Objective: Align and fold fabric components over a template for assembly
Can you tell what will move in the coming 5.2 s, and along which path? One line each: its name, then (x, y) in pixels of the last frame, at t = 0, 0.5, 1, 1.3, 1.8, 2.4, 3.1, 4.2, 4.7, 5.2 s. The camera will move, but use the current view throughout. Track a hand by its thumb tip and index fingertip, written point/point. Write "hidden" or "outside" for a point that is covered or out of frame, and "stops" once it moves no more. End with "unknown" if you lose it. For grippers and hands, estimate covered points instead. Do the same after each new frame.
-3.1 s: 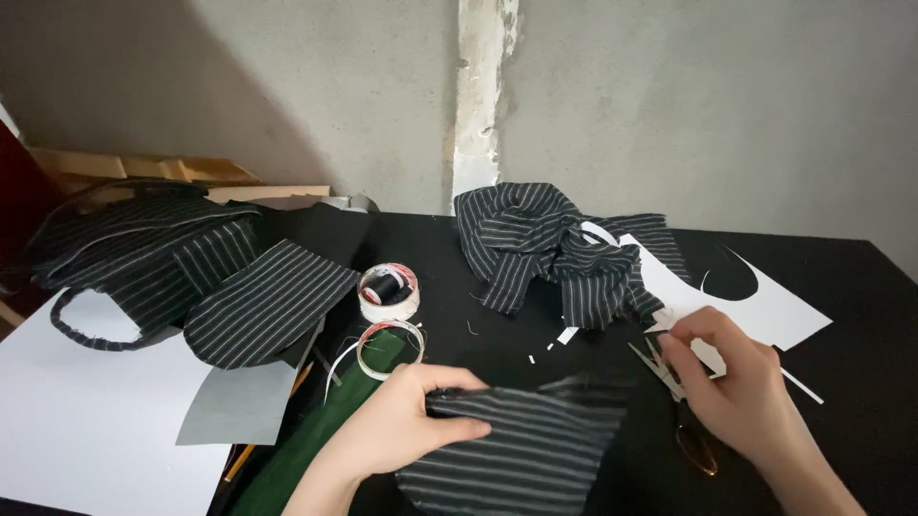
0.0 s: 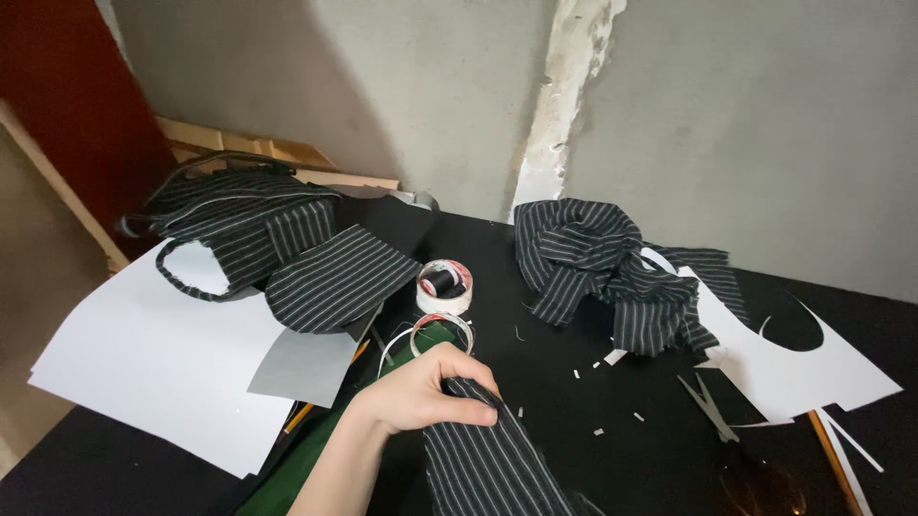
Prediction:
pinstriped fabric panel with white template backing: (488, 462) (461, 453) (529, 476) (534, 478) (531, 477) (523, 492) (530, 496) (530, 466) stops
left hand: (497, 419)/(497, 418) (455, 380)/(459, 379) (521, 436)/(529, 432) (548, 465)/(560, 462) (549, 396)/(524, 423) (527, 453)/(517, 449) (552, 450)/(543, 453) (537, 410)/(529, 412) (538, 408)/(535, 414) (542, 412)/(538, 413)

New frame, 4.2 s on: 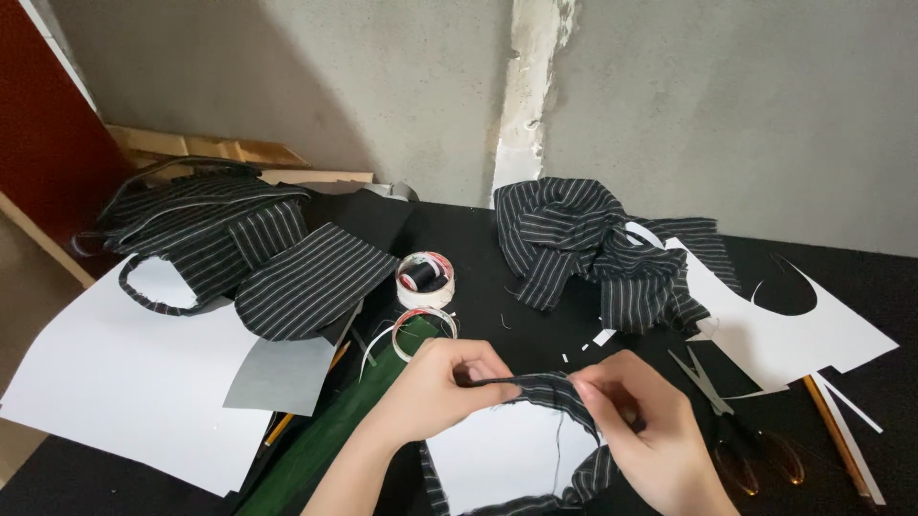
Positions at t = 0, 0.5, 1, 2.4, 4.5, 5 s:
pinstriped fabric panel with white template backing: (514, 449) (507, 447) (509, 446) (539, 443) (470, 388) (462, 428)
sewing needle with black thread: hidden (547, 385) (551, 385) (584, 344) hidden hidden
left hand: (518, 392)/(509, 395) (518, 390)/(514, 396) (521, 393)/(518, 395) (532, 391)/(527, 394) (447, 363)/(459, 369) (445, 393)/(449, 401)
right hand: (584, 385)/(574, 396) (567, 401)/(566, 408) (566, 403)/(568, 418) (590, 339)/(586, 346) unknown

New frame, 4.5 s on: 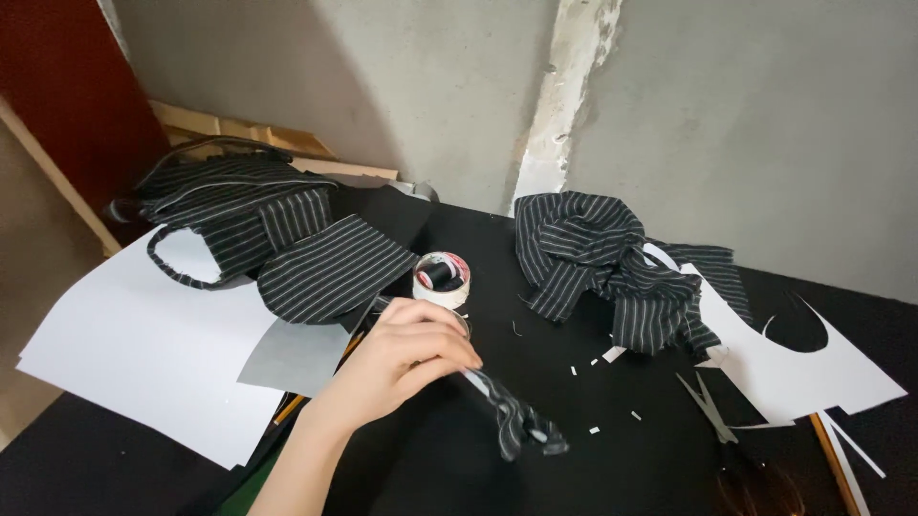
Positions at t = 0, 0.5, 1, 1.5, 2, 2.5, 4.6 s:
pinstriped fabric panel with white template backing: (485, 390) (475, 426) (613, 457) (525, 479) (514, 502) (511, 501) (619, 450)
left hand: (466, 363)/(476, 371) (463, 391)/(466, 400) (605, 426)/(612, 417) (566, 441)/(586, 432) (577, 472)/(568, 469) (575, 473)/(559, 468) outside

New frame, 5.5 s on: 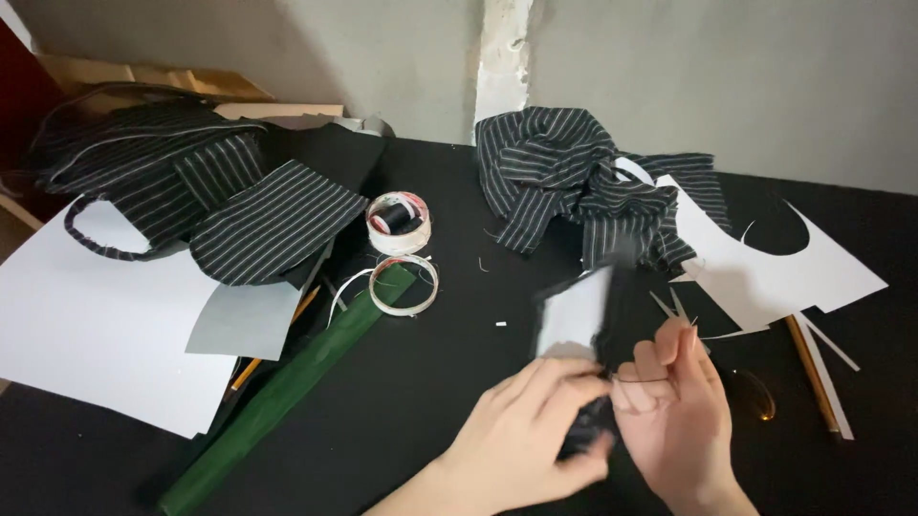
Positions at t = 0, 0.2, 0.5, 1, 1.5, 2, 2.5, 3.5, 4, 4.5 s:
pinstriped fabric panel with white template backing: (574, 344) (620, 353) (588, 333) (535, 343) (541, 365) (553, 394) (554, 421) (551, 417) (555, 425) (560, 421)
sewing needle with black thread: (694, 321) (639, 338) (603, 358) (558, 356) (556, 360) (553, 363) (550, 366) (548, 362) (549, 368) (548, 359)
left hand: (604, 440)/(603, 385) (563, 391)/(581, 367) (528, 348)/(536, 334) (501, 323)/(504, 311) (519, 336)/(509, 301) (531, 350)/(537, 333) (551, 375)/(533, 375) (545, 366)/(531, 373) (548, 381)/(534, 391) (552, 377)/(536, 390)
right hand: (689, 333)/(666, 365) (634, 352)/(611, 384) (592, 360)/(573, 393) (563, 365)/(547, 371) (574, 366)/(542, 342) (594, 361)/(598, 368) (569, 381)/(573, 406) (563, 379)/(568, 383) (566, 381)/(566, 406) (564, 381)/(564, 405)

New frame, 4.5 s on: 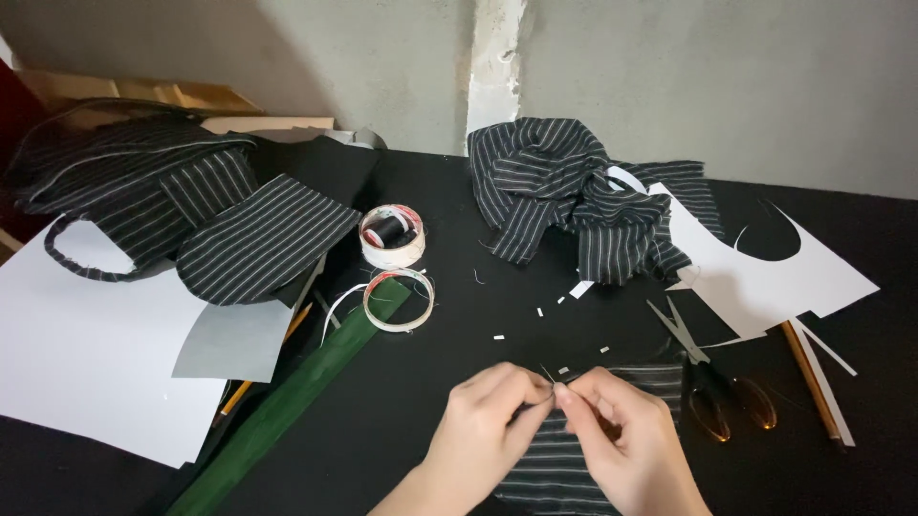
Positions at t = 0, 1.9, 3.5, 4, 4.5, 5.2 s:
pinstriped fabric panel with white template backing: (562, 441) (555, 466) (462, 480) (464, 476) (486, 479) (490, 451)
left hand: (553, 396)/(537, 410) (538, 393)/(516, 392) (471, 435)/(466, 415) (463, 425)/(453, 402) (485, 440)/(473, 407) (495, 353)/(531, 369)
right hand: (564, 398)/(565, 423) (684, 505)/(637, 476) unknown

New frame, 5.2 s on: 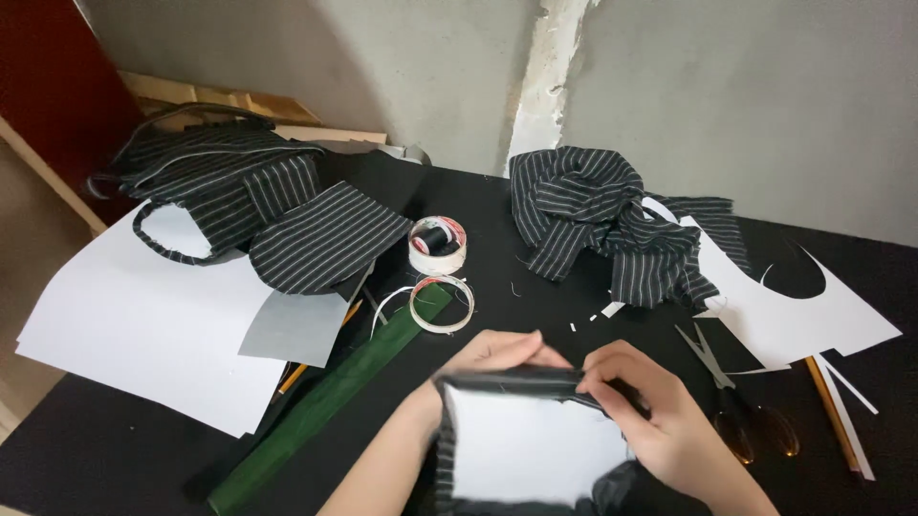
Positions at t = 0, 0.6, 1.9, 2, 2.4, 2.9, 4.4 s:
pinstriped fabric panel with white template backing: (531, 441) (526, 460) (530, 445) (530, 445) (532, 447) (543, 464) (550, 447)
left hand: (541, 353)/(571, 371) (533, 404)/(523, 400) (554, 389)/(550, 392) (555, 390)/(548, 393) (558, 391)/(546, 394) (566, 396)/(553, 401) (565, 389)/(556, 392)
right hand: (594, 386)/(585, 401) (569, 400)/(561, 405) (585, 398)/(585, 406) (586, 399)/(586, 408) (587, 399)/(586, 410) (586, 402)/(581, 403) (704, 283)/(720, 308)

